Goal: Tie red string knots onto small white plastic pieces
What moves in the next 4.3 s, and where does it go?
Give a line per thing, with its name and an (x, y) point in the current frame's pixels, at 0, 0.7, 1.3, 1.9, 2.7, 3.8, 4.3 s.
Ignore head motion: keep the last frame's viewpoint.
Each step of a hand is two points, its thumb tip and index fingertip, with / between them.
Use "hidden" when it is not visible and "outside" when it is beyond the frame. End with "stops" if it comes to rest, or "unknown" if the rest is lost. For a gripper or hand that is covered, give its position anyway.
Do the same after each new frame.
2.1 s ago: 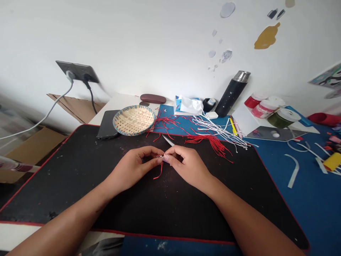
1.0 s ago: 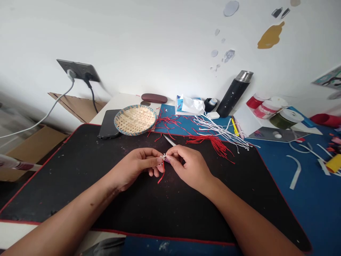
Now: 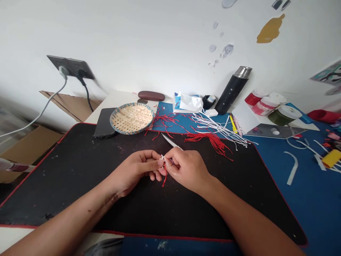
left hand: (168, 162)/(164, 167) (167, 162)/(164, 166) (167, 157)/(163, 152) (165, 156)/(162, 150) (165, 155)/(160, 150) (165, 154)/(157, 150) (163, 154)/(161, 146)
right hand: (167, 158)/(168, 162) (168, 158)/(166, 159) (167, 154)/(166, 154) (167, 151)/(164, 153) (167, 151)/(164, 152) (167, 151)/(164, 153) (166, 150)/(161, 148)

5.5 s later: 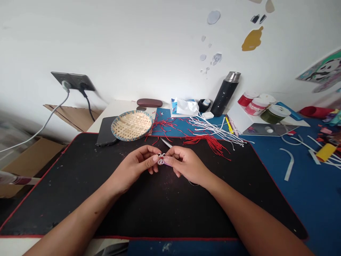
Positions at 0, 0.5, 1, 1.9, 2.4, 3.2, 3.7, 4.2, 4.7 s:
left hand: (161, 155)/(161, 154) (162, 159)/(159, 155) (164, 160)/(163, 157) (166, 162)/(164, 159) (163, 158)/(158, 155) (157, 155)/(158, 157) (159, 153)/(157, 157) (164, 158)/(159, 152) (164, 161)/(160, 155)
right hand: (163, 158)/(166, 162) (163, 158)/(164, 161) (165, 156)/(164, 160) (166, 158)/(164, 160) (163, 158)/(162, 160) (163, 158)/(164, 163) (162, 160)/(162, 164) (163, 158)/(162, 161) (165, 155)/(162, 156)

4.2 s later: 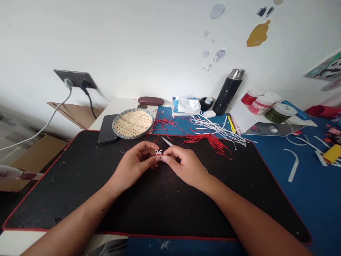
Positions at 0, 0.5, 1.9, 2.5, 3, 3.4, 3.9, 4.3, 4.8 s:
left hand: (163, 157)/(159, 151) (163, 159)/(160, 154) (164, 160)/(158, 154) (160, 152)/(159, 149) (163, 157)/(161, 156) (162, 156)/(158, 162) (157, 153)/(156, 160) (155, 153)/(155, 161) (154, 149)/(154, 158)
right hand: (163, 157)/(162, 160) (165, 154)/(162, 154) (165, 154)/(161, 155) (164, 154)/(166, 157) (163, 154)/(165, 158) (164, 154)/(167, 159) (165, 155)/(172, 163) stops

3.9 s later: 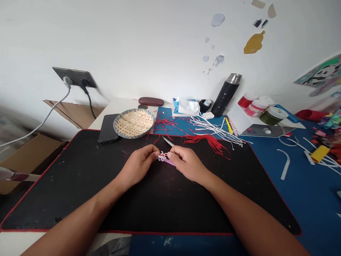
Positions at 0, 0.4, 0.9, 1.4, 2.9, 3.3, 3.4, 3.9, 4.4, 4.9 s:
small white looped piece with red string: (162, 156) (162, 157) (159, 154) (159, 154) hidden (162, 156) (160, 152) (163, 156) (167, 163) (166, 159)
left hand: (160, 152)/(158, 159) (158, 152)/(157, 160) (157, 148)/(156, 157) (161, 147)/(158, 156) (167, 162)/(165, 164) (163, 153)/(160, 151) (160, 150)/(158, 144) (165, 159)/(165, 147) (170, 163)/(168, 165) (169, 158)/(165, 163)
right hand: (167, 154)/(174, 162) (167, 154)/(173, 162) (167, 156)/(173, 163) (166, 155)/(171, 163) (163, 171)/(167, 175) (160, 168)/(165, 172) (162, 163)/(166, 169) (169, 148)/(172, 155) (168, 149)/(172, 157) (168, 151)/(172, 158)

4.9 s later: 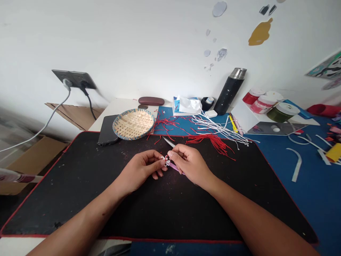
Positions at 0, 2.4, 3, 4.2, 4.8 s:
small white looped piece with red string: (167, 161) (135, 169) (152, 140) (153, 142) (153, 144)
metal scissors with dark handles: (172, 144) (188, 155) (185, 165) (171, 165) (172, 163)
left hand: (169, 161)/(165, 165) (138, 159)/(147, 169) (155, 140)/(151, 146) (156, 142)/(151, 148) (156, 144)/(153, 149)
right hand: (168, 152)/(172, 161) (195, 177)/(189, 163) (188, 193)/(183, 177) (174, 198)/(170, 169) (178, 194)/(171, 171)

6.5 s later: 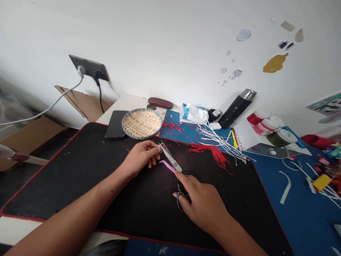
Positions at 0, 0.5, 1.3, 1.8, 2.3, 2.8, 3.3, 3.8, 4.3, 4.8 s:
small white looped piece with red string: (160, 148) (161, 148) (160, 148) (160, 148) (160, 148) (162, 148) (164, 150) (173, 163) stops
metal scissors with dark handles: (176, 165) (177, 165) (176, 165) (176, 165) (176, 165) (184, 163) (189, 160) (181, 151) stops
left hand: (164, 149)/(159, 152) (164, 148)/(159, 152) (163, 148)/(158, 153) (163, 149)/(158, 153) (163, 149)/(159, 153) (165, 148)/(159, 152) (168, 150)/(161, 154) (175, 164)/(170, 167) (172, 160)/(166, 153) (177, 165)/(173, 167)
right hand: (179, 192)/(175, 172) (180, 191)/(175, 173) (179, 191)/(175, 173) (179, 191)/(174, 173) (181, 191)/(174, 175) (186, 185)/(180, 171) (199, 180)/(191, 168) (177, 164)/(175, 161) (175, 160)/(175, 165) (175, 164)/(174, 168)

